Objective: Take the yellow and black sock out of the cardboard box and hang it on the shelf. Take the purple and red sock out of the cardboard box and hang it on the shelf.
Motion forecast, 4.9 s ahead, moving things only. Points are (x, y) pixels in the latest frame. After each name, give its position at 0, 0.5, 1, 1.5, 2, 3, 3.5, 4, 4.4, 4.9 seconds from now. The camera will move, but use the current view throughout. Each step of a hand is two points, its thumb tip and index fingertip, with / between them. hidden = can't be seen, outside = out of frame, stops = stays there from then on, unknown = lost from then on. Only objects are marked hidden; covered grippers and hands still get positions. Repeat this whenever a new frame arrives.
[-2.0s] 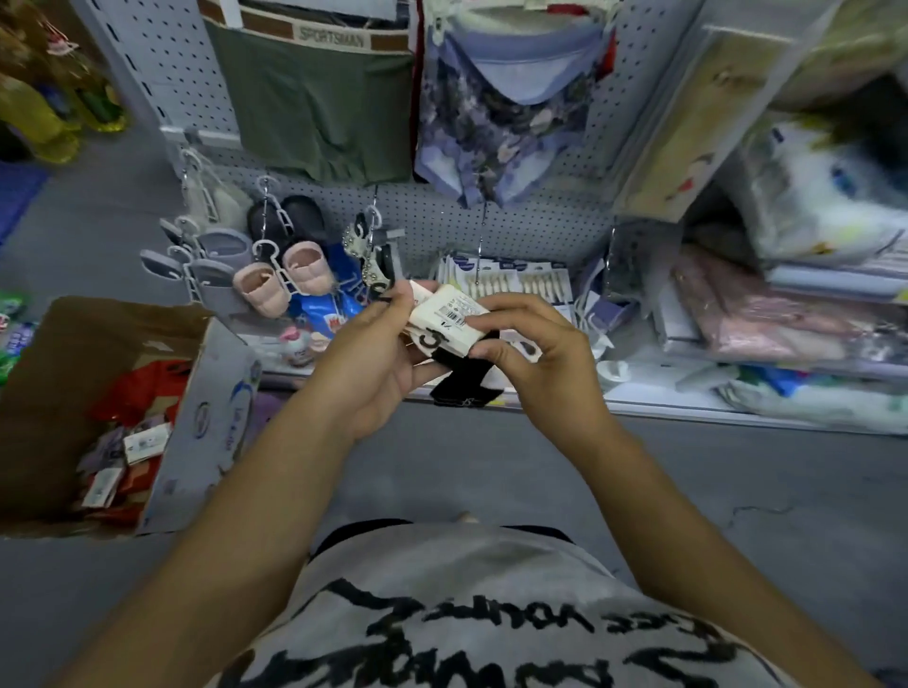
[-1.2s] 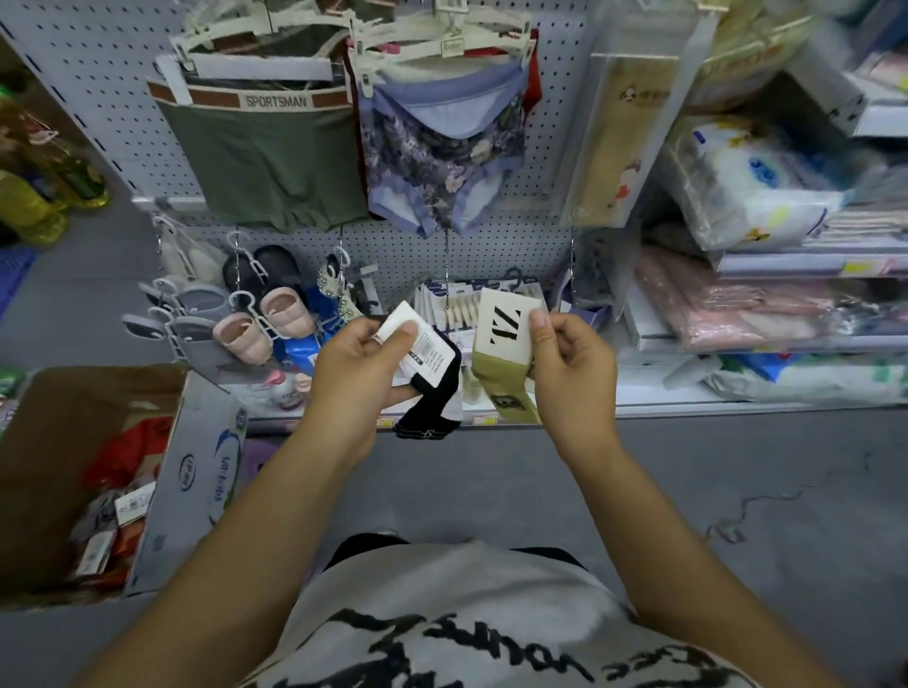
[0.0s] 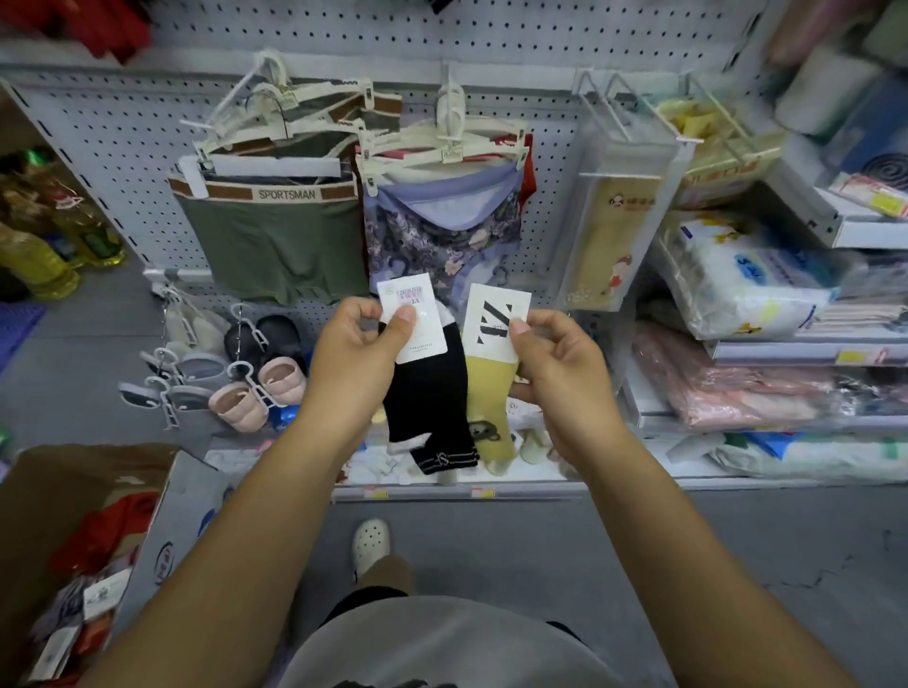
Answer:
black sock with white label: (426, 383) (384, 83) outside outside outside outside outside outside outside hidden
yellow bear sock: (491, 380) (487, 122) outside outside outside outside outside outside hidden hidden
left hand: (408, 306)/(399, 316) outside outside outside outside outside outside (312, 72)/(287, 51) (214, 359)/(182, 366) (54, 592)/(38, 617)
right hand: (514, 323)/(509, 326) (529, 16)/(525, 24) outside outside outside outside outside (376, 55)/(368, 17) (275, 307)/(268, 295) (142, 471)/(154, 461)

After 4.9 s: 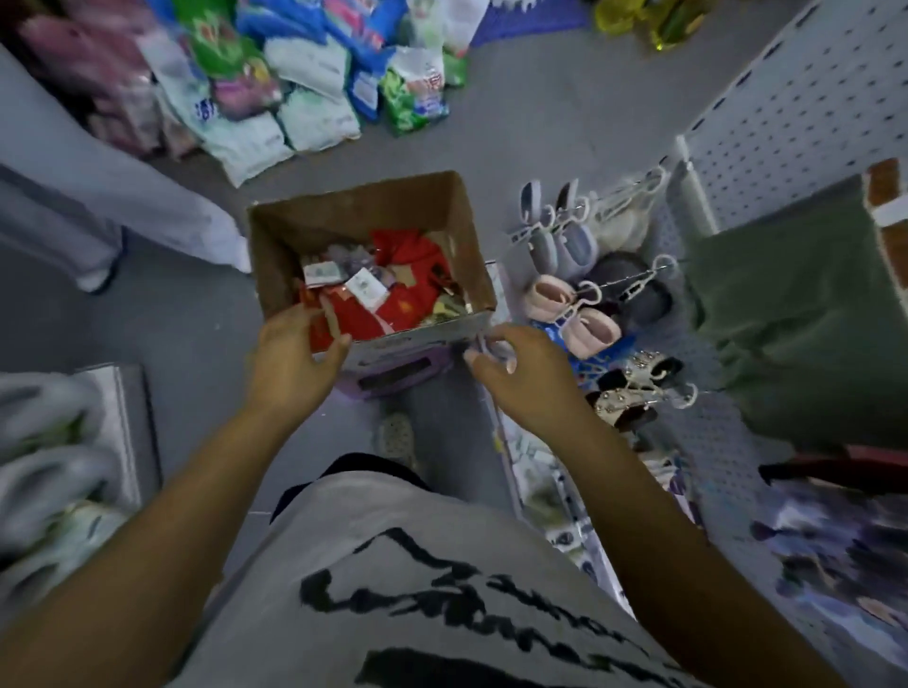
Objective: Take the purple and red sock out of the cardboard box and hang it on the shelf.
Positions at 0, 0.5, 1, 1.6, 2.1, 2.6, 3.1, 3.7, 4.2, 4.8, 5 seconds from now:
purple bear sock: (345, 265) (345, 265) (345, 265) (358, 272) (372, 281) (365, 323) (362, 350) (285, 340) (271, 285) (571, 485) (649, 663)
red sock with Fu label: hidden (296, 278) (296, 278) (296, 278) (296, 278) (296, 278) (310, 278) (248, 211) (280, 295) outside outside
left hand: (351, 334)/(332, 323) (313, 304)/(261, 300) (298, 303)/(252, 313) (297, 300)/(258, 310) (323, 271)/(361, 285) (350, 307)/(346, 306) (342, 330)/(340, 330) (255, 318)/(269, 312) (232, 266)/(240, 267) (613, 479)/(649, 467) outside/(780, 663)
right hand: (470, 358)/(483, 349) (395, 290)/(405, 289) (345, 267)/(376, 271) (362, 269)/(366, 276) (373, 278)/(366, 280) (376, 256)/(380, 271) (340, 280)/(342, 277) (317, 236)/(328, 222) (360, 300)/(368, 278) (763, 622)/(756, 642) outside

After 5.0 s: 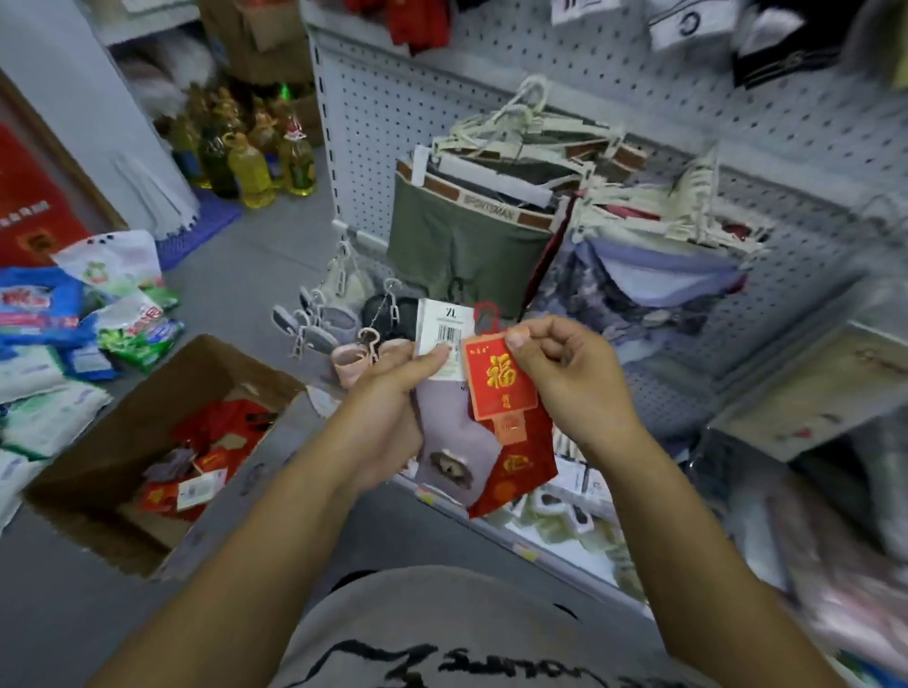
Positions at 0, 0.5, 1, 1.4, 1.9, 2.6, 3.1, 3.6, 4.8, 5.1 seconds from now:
purple bear sock: (451, 411) (538, 328) (631, 218) (695, 188) (858, 176) outside outside outside (889, 4) outside
red sock with Fu label: (511, 423) (717, 381) (867, 245) (838, 201) outside outside outside outside stops
left hand: (447, 353)/(467, 344) (581, 296)/(585, 298) (710, 134)/(720, 113) (796, 87)/(787, 85) outside outside outside outside outside outside
right hand: (512, 335)/(511, 344) (719, 285)/(704, 292) outside/(890, 178) outside/(904, 168) outside outside outside outside outside outside

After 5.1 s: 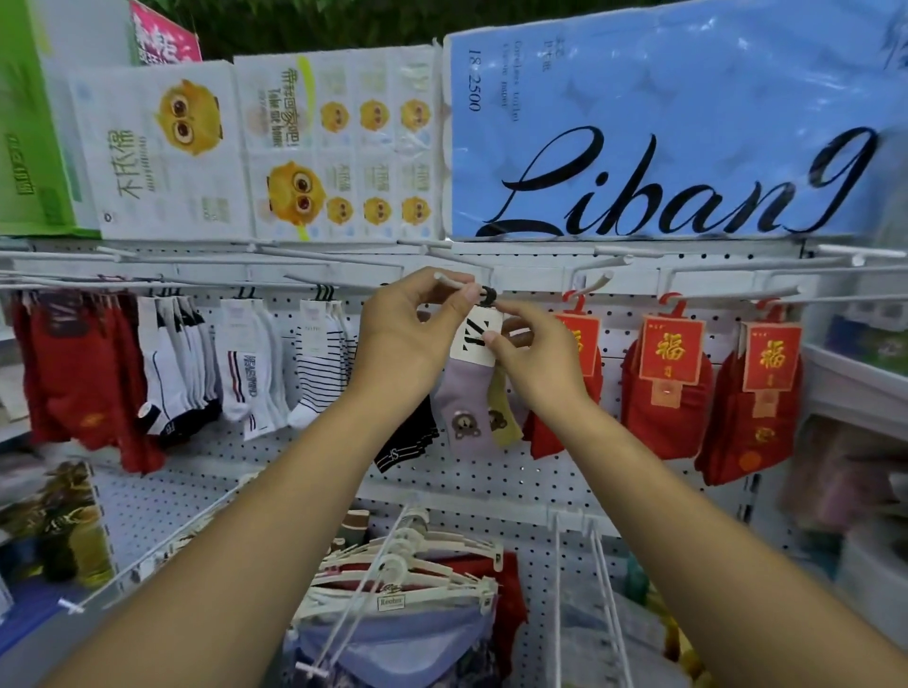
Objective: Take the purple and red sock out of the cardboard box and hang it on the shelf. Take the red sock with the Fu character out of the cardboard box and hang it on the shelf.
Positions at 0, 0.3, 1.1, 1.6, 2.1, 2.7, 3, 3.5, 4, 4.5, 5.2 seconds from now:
purple bear sock: (468, 383) (488, 394) stops
left hand: (469, 286)/(477, 286) (415, 335)/(419, 315) outside outside outside outside outside outside outside outside outside
right hand: (487, 332)/(494, 302) (483, 362)/(502, 320) outside outside outside outside outside outside outside outside outside

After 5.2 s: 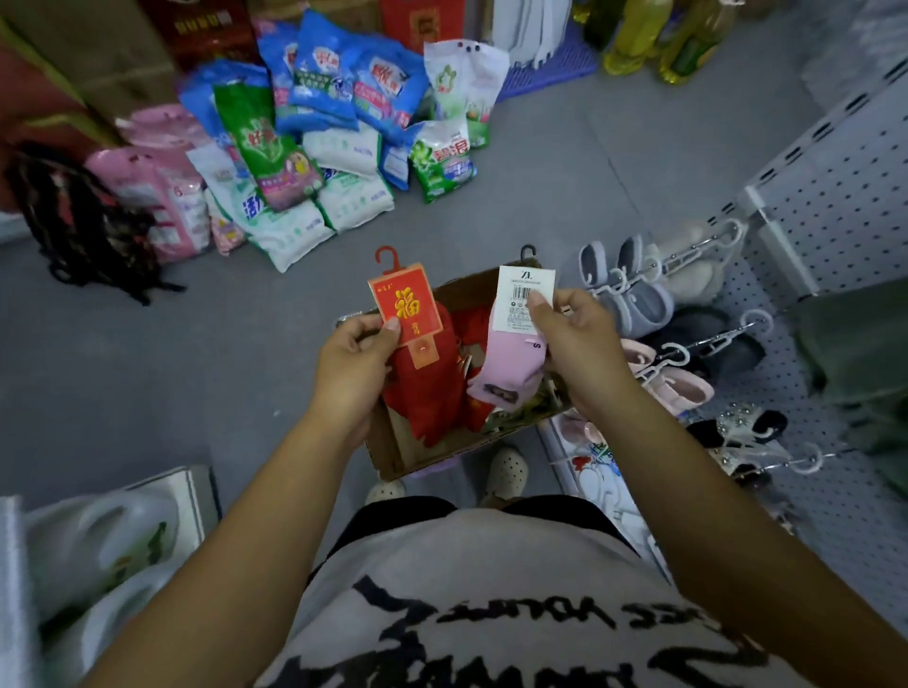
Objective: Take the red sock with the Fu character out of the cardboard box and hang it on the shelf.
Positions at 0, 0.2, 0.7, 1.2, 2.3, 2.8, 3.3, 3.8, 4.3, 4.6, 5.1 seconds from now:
pink bear sock: (515, 340) (504, 371) (560, 522) outside hidden hidden hidden hidden hidden hidden hidden
red sock with Fu label: (421, 355) (410, 339) (528, 429) (745, 669) hidden hidden hidden hidden hidden hidden hidden
left hand: (396, 320)/(401, 323) (378, 300)/(389, 307) (543, 431)/(547, 454) outside unknown
right hand: (532, 296)/(532, 304) (537, 307)/(537, 318) (591, 501)/(640, 509) outside unknown

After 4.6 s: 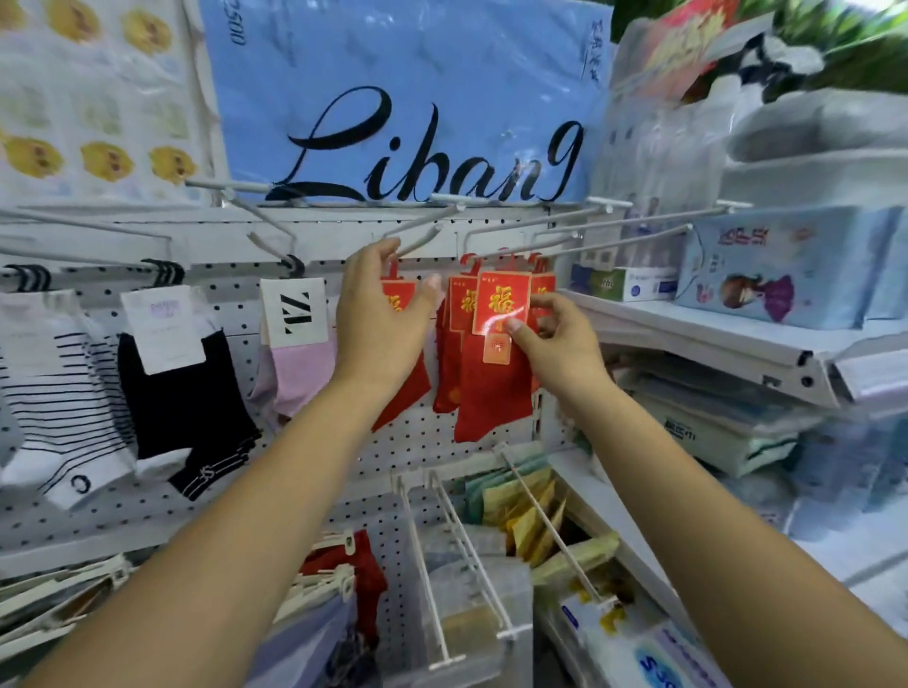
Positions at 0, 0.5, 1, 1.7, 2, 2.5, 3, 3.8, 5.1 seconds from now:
red sock with Fu label: (495, 355) (475, 352) (474, 348) (474, 348) hidden hidden hidden hidden hidden
left hand: (435, 274)/(403, 242) (434, 297)/(406, 253) (431, 318)/(398, 259) outside outside unknown
right hand: (508, 317)/(518, 301) (490, 318)/(497, 303) (501, 339)/(520, 318) outside/(324, 669) outside unknown

